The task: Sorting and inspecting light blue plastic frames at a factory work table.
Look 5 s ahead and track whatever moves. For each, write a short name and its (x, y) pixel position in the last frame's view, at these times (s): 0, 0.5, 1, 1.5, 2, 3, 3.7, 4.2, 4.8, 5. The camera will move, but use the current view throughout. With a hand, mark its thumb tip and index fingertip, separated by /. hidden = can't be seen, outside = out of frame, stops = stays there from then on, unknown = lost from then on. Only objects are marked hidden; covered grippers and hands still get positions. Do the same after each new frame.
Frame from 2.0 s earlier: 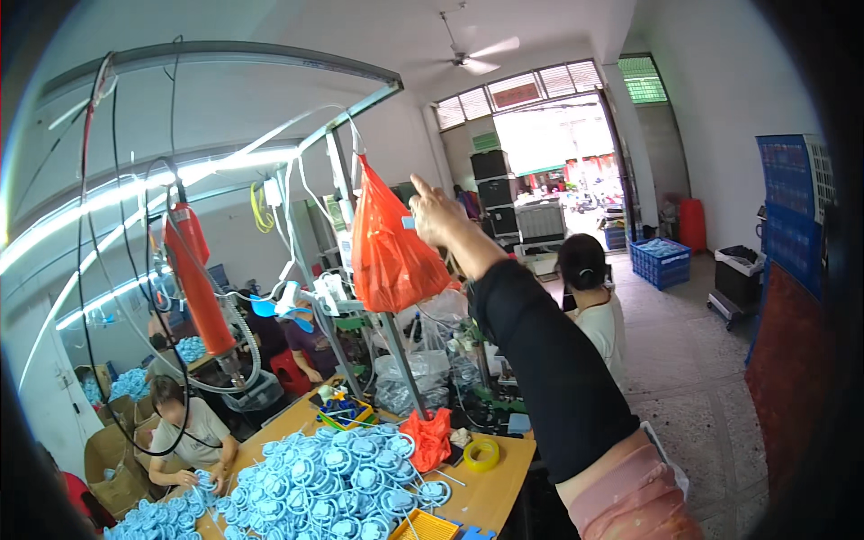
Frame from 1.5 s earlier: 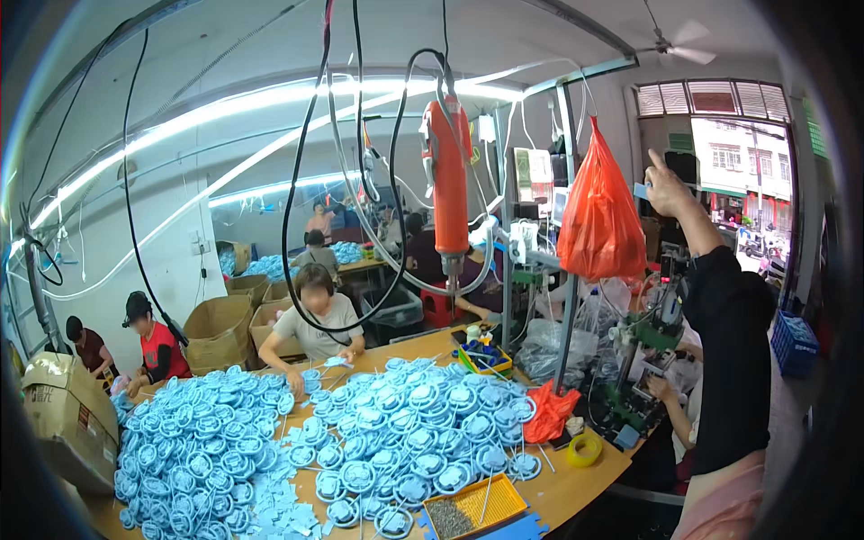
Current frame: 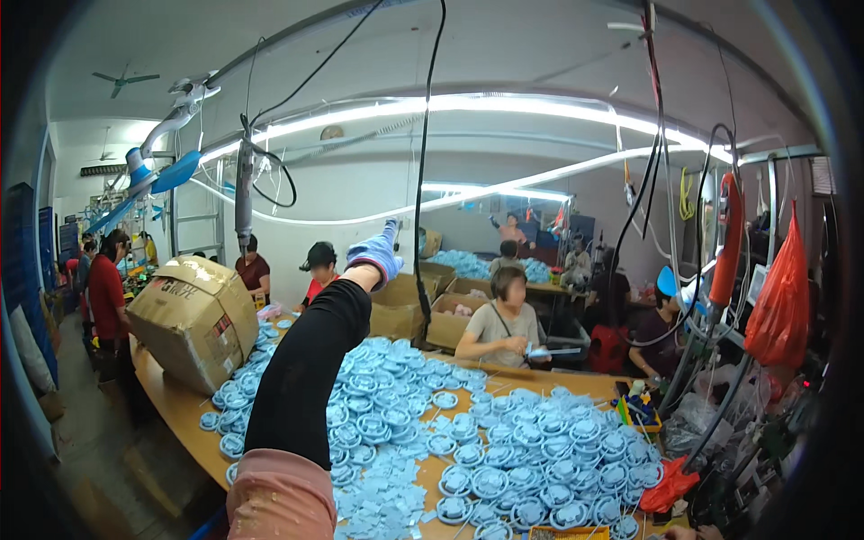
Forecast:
small flat light blue plastic cover: (732, 423) (657, 490) (566, 538) outside outside hidden hidden hidden (803, 370) (803, 372)
left hand: (397, 262)/(387, 222) (380, 254)/(373, 221) (376, 299)/(372, 269) (391, 487)/(395, 464) (382, 498)/(382, 473) outside/(493, 517) outside outside outside outside
right hand: (659, 535)/(664, 535) outside (569, 537)/(571, 535) outside (786, 345)/(800, 303) unknown

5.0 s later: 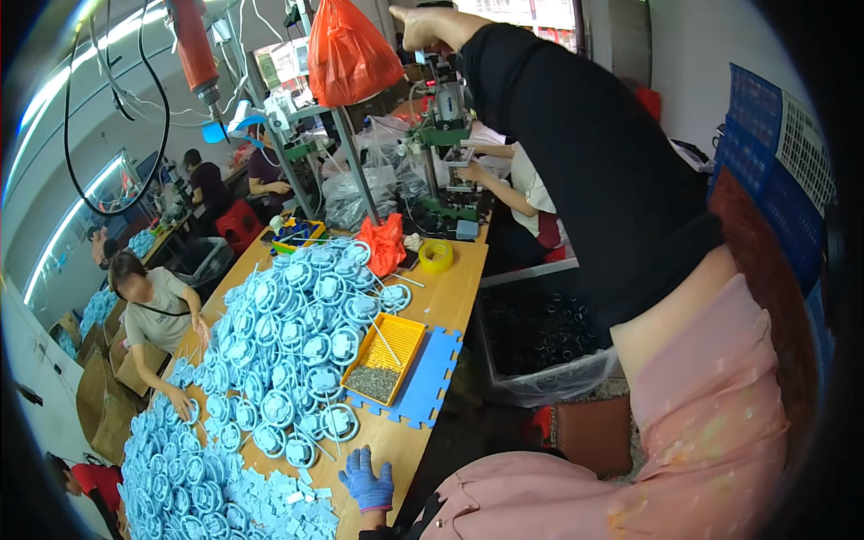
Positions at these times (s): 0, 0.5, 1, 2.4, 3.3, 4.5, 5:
small flat light blue plastic cover: (421, 57) (426, 12) (417, 16) hidden (307, 525) (266, 490) hidden
round light blue plastic frame with rod: hidden hidden hidden outside (306, 536) (263, 501) (258, 495)
left hand: (414, 454)/(394, 436) (386, 465)/(362, 457) (375, 531)/(340, 539) outside (303, 535)/outside (268, 504)/(234, 497) (266, 502)/(241, 493)
right hand: (452, 10)/outside outside (407, 7)/outside (335, 474)/(335, 469) (305, 523)/(305, 519) (264, 484)/(267, 484) (282, 492)/(271, 470)

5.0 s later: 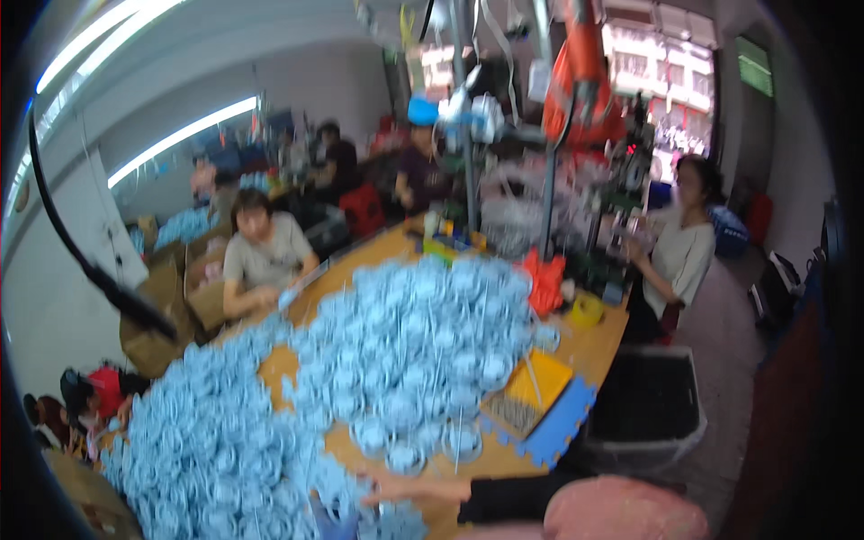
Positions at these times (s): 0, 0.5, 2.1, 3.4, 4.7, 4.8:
round light blue plastic frame with rod: (343, 499) hidden hidden hidden outside outside
left hand: (353, 510)/(317, 491) (430, 488)/(398, 463) (473, 323)/(435, 319) (443, 438)/(421, 430) outside outside
right hand: (362, 500)/(352, 472) (421, 472)/(409, 455) (587, 235)/(579, 221) (611, 137)/(622, 118) (309, 508)/(263, 377) (289, 483)/(249, 351)

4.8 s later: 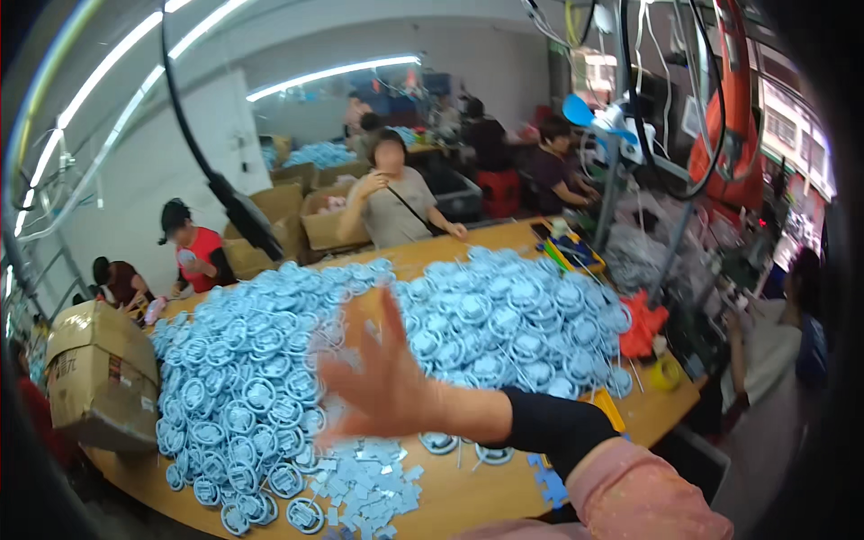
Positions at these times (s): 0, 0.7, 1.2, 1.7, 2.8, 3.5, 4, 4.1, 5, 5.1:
round light blue plastic frame with rod: (305, 514) (305, 514) (299, 503) hidden (348, 452) (339, 445) (342, 449) (342, 448) (371, 448) (372, 446)
small flat light blue plastic cover: hidden hidden hidden hidden hidden (372, 452) (370, 460) (370, 459) (385, 465) (386, 463)
left hand: (379, 538)/(343, 528) (385, 525)/(357, 502) (318, 516)/(304, 512) (325, 519)/(299, 498) (359, 467)/(361, 454) (365, 460)/(346, 442) (361, 464)/(346, 445) (365, 463)/(348, 445) (387, 468)/(375, 449) (391, 466)/(376, 446)
right hand: (316, 420)/(333, 299) (406, 454)/(397, 434) (385, 449)/(386, 446) (430, 423)/(428, 423) (382, 461)/(383, 463) (377, 451)/(386, 437) (377, 456)/(378, 439) (377, 456)/(378, 441) (396, 465)/(398, 454) (397, 464)/(399, 453)

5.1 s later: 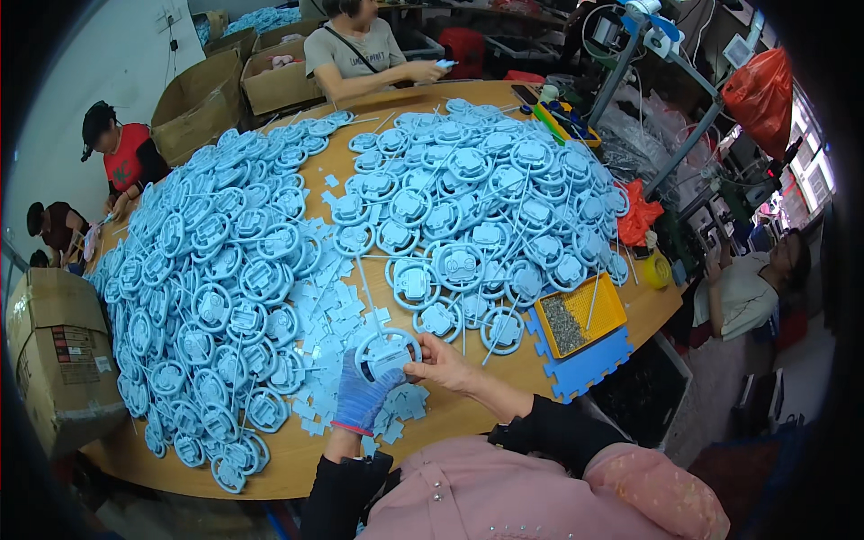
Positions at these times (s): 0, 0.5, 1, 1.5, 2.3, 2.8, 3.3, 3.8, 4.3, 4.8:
round light blue plastic frame with rod: (387, 358) (446, 265) hidden hidden hidden hidden hidden hidden hidden hidden
small flat light blue plastic cover: (390, 366) (448, 271) hidden hidden hidden hidden hidden hidden hidden hidden
round light blue plastic frame with rod: (266, 409) (266, 409) (262, 407) (283, 379) hidden hidden (378, 349) (492, 187) hidden hidden
small flat light blue plastic cover: hidden hidden hidden hidden (415, 210) hidden (662, 148) (624, 309) (616, 344) hidden
left hand: (400, 371)/(373, 344) (394, 373)/(361, 348) (282, 426)/(266, 421) (293, 374)/(259, 370) (272, 319)/(252, 312) (277, 428)/(285, 410) (355, 352)/(360, 336) (473, 181)/(475, 178) (502, 195)/(489, 188) (355, 428)/(343, 420)
right hand: (406, 366)/(403, 349) (455, 289)/(459, 281) (371, 336)/(369, 323) (358, 347)/(358, 344) (418, 228)/(417, 198) unknown

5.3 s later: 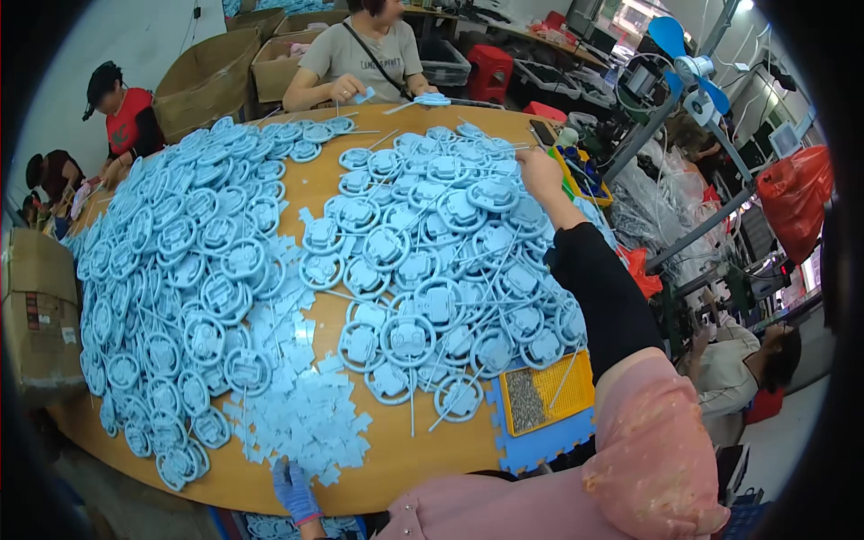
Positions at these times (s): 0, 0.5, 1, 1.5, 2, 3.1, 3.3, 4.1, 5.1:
small flat light blue plastic cover: hidden hidden hidden hidden (611, 476) (616, 482) (607, 487) (602, 502) (598, 509)
left hand: (293, 465)/(285, 457) (293, 448)/(283, 438) (349, 428)/(340, 406) (511, 452)/(515, 442) (581, 456)/(570, 446) (570, 429)/(568, 433) (559, 423)/(556, 422) unknown
right hand: (526, 161)/(525, 161) (513, 188)/(514, 187) (482, 298)/(484, 289) (529, 459)/(526, 448) (616, 478)/(617, 468) (620, 483)/(618, 475) (612, 487)/(611, 480) (609, 501)/(609, 494) (605, 509)/(602, 503)

